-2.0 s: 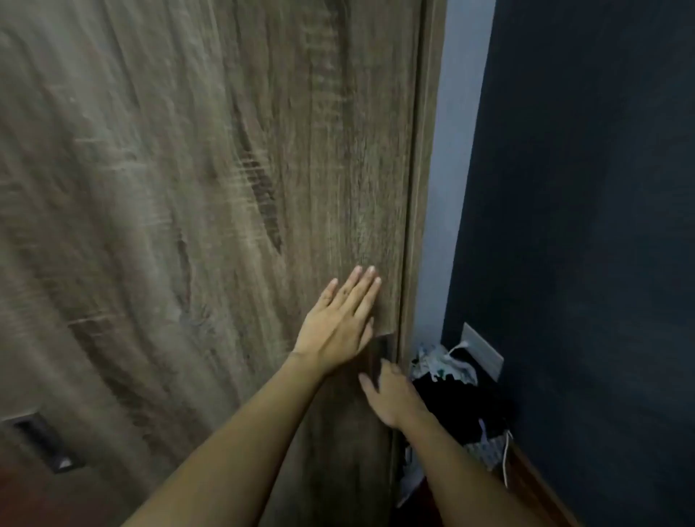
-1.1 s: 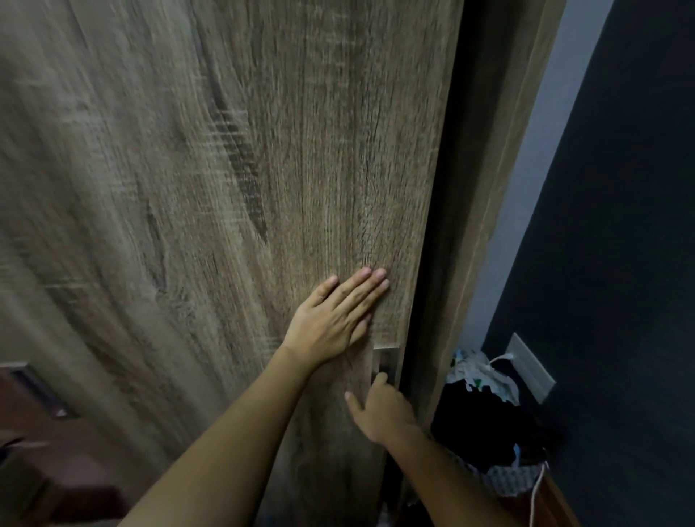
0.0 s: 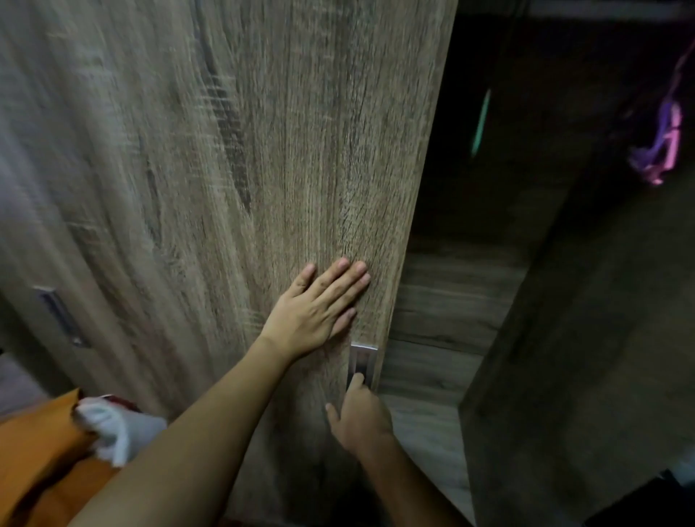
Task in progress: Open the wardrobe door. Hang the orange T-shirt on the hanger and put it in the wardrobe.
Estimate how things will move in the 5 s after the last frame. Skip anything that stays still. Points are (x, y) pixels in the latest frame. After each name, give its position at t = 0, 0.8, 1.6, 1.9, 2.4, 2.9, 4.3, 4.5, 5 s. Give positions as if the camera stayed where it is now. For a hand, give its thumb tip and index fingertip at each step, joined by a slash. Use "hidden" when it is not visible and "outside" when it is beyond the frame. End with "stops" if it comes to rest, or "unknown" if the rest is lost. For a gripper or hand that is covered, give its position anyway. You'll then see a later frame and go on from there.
wooden sliding wardrobe door: (217, 239) (120, 230) (90, 178) stops
orange T-shirt: (43, 462) (43, 462) (43, 462) (43, 462) outside outside (521, 403) (530, 382) (502, 372)
left hand: (352, 304)/(366, 271) (256, 291)/(258, 255) (182, 320)/(174, 279) outside outside outside (559, 142)/(561, 140) (549, 146)/(545, 159) (466, 240)/(476, 189)
right hand: (329, 396)/(358, 367) (251, 388)/(277, 351) (235, 383)/(249, 384) (79, 391)/(102, 398) outside (9, 345)/outside (569, 285)/(558, 281) (629, 224)/(589, 228) (579, 198)/(605, 138)

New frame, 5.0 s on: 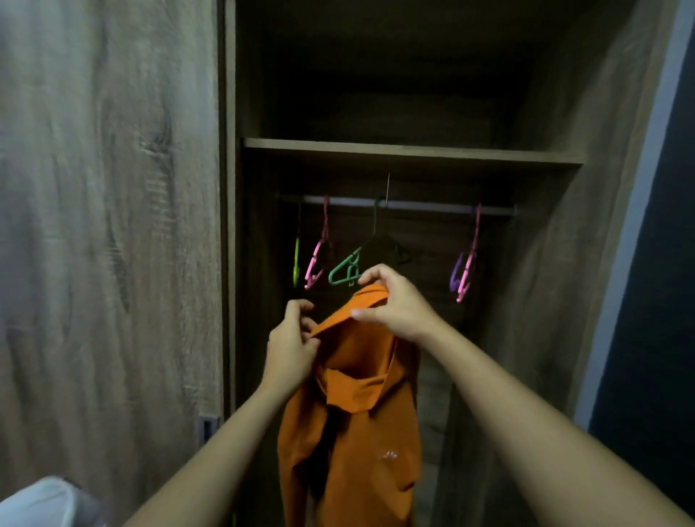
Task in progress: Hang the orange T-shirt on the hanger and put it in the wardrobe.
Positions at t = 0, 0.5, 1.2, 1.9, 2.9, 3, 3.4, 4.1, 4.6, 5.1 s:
orange T-shirt: (353, 424) (352, 456) (345, 405) (391, 372) (354, 402) (344, 418) (323, 447) (320, 438) (353, 437) (381, 428)
lime green hanger: (296, 259) (296, 259) (296, 259) (297, 264) (276, 264) (261, 285) (214, 335) (265, 363) (300, 338) (346, 316)
left hand: (317, 335)/(315, 307) (261, 335)/(276, 324) (290, 323)/(300, 323) (297, 237)/(285, 244) (254, 277)/(253, 279) (238, 294)/(238, 300) (136, 362)/(149, 371) (187, 389)/(191, 399) (227, 376)/(220, 349) (273, 427)/(276, 421)
right hand: (353, 311)/(357, 285) (423, 368)/(413, 365) (397, 337)/(372, 321) (401, 317)/(377, 299) (355, 335)/(336, 318) (347, 342)/(329, 326) (332, 356)/(319, 335) (301, 350)/(278, 321) (326, 301)/(326, 307) (381, 289)/(375, 287)

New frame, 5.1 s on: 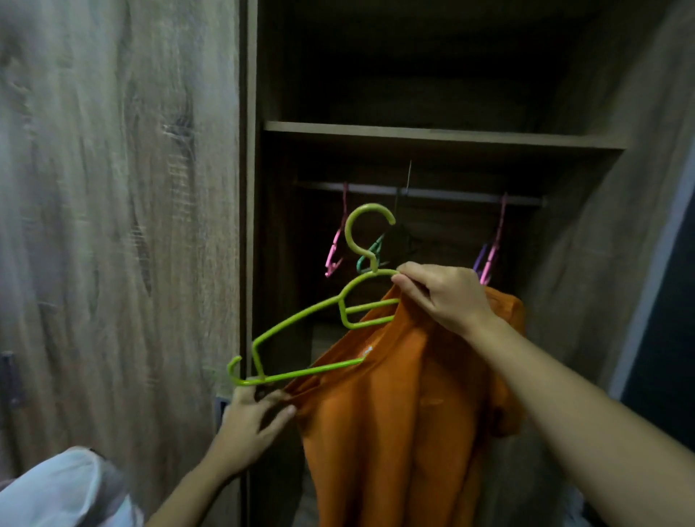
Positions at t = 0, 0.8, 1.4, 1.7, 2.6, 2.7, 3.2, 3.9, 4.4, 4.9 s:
orange T-shirt: (396, 418) (362, 445) (349, 450) (331, 463) (262, 422) (260, 403) (292, 295) (312, 306) (297, 262) (297, 262)
lime green hanger: (364, 304) (357, 334) (322, 328) (334, 333) (284, 311) (280, 299) (309, 209) (318, 214) stops
pink hanger: (338, 241) (338, 241) (338, 241) (338, 241) (338, 241) (338, 241) (340, 227) (347, 217) (345, 245) (345, 245)
left hand: (288, 412)/(291, 406) (308, 349)/(303, 344) (272, 344)/(264, 351) (276, 342)/(271, 352) (267, 339)/(263, 356) (271, 321)/(272, 335) (305, 223)/(307, 233) (321, 228)/(312, 236) (248, 282)/(251, 276) outside
right hand: (401, 277)/(395, 276) (385, 322)/(382, 321) (449, 333)/(439, 352) (405, 334)/(396, 335) (322, 301)/(336, 283) (319, 289)/(335, 271) (324, 242)/(349, 224) (341, 240)/(348, 216) (283, 292)/(284, 271) (85, 416)/(110, 394)

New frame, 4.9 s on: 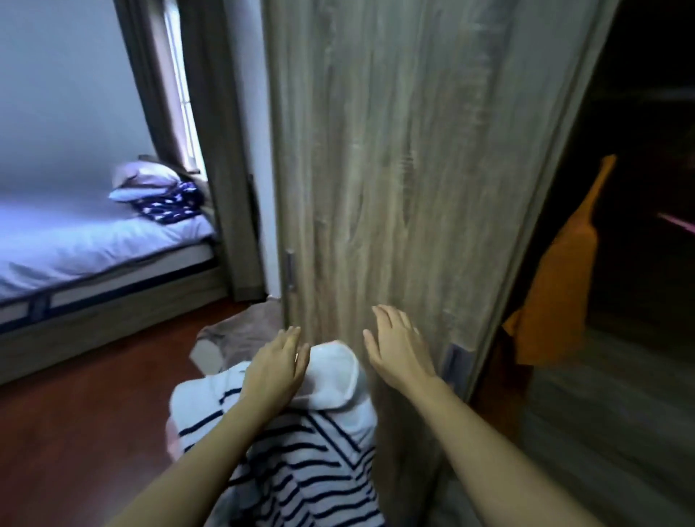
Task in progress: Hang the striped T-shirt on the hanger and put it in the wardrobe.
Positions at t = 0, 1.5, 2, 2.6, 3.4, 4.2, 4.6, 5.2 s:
white and navy striped shirt: (299, 446) (509, 414) outside outside outside outside outside outside
pink hanger: (675, 222) (675, 222) (675, 222) (675, 222) outside (685, 225) (595, 274) (585, 323)
left hand: (306, 346)/(296, 336) (445, 310)/(429, 301) (545, 240)/(571, 235) (654, 274)/(679, 284) outside/(686, 159) (690, 230)/(677, 226) (568, 293)/(553, 295) (525, 336)/(515, 344)
right hand: (366, 327)/(375, 312) outside/(663, 252) outside outside outside outside outside outside

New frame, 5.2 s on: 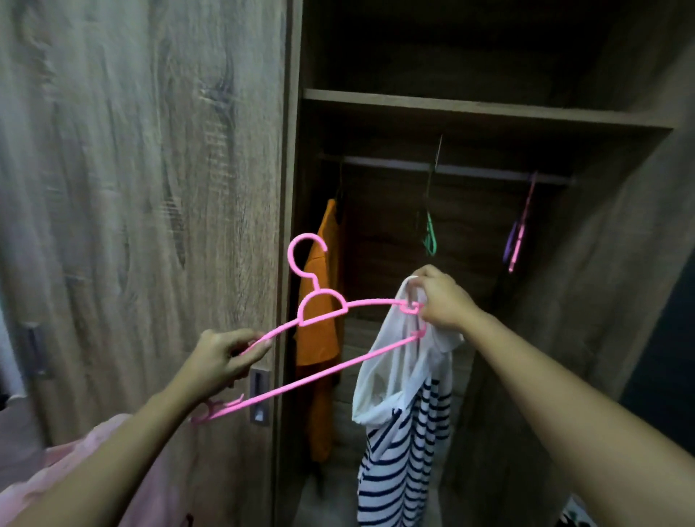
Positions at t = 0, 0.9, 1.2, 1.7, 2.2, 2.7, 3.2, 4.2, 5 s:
white and navy striped shirt: (404, 407) (447, 399) (447, 422) (405, 403) (409, 394) (407, 383) (384, 390) (396, 316) (378, 277)
pink hanger: (321, 321) (393, 258) (438, 307) (436, 277) (401, 253) (411, 239) (392, 252) (393, 194) (384, 184)
left hand: (274, 343)/(272, 352) (381, 422)/(379, 381) (317, 390)/(342, 367) (361, 315)/(358, 286) (325, 264)/(325, 264) (319, 252)/(328, 261) (313, 274)/(303, 282) (391, 251)/(394, 237) (380, 239)/(381, 219)
right hand: (419, 306)/(406, 291) (424, 241)/(438, 265) (463, 290)/(487, 307) (462, 273)/(462, 281) (487, 258)/(476, 261) (496, 263)/(493, 282) (465, 274)/(464, 254) (369, 213)/(371, 218) (364, 209)/(363, 213)

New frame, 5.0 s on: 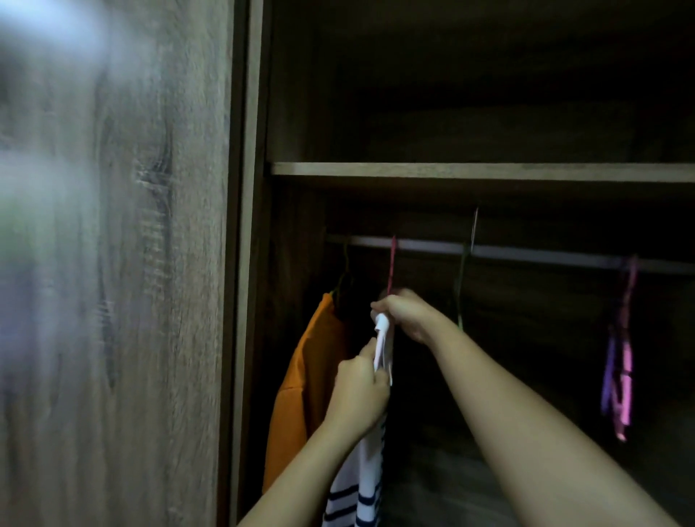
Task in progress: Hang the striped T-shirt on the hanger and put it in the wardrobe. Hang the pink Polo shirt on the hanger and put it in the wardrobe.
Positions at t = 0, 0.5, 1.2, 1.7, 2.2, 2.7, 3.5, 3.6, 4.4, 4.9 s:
white and navy striped shirt: (364, 451) outside stops
left hand: (384, 361)/(387, 327) (271, 397)/(266, 364) outside outside outside outside outside outside outside outside
right hand: (370, 308)/(371, 310) (309, 312)/(316, 293) outside outside outside outside outside outside outside outside

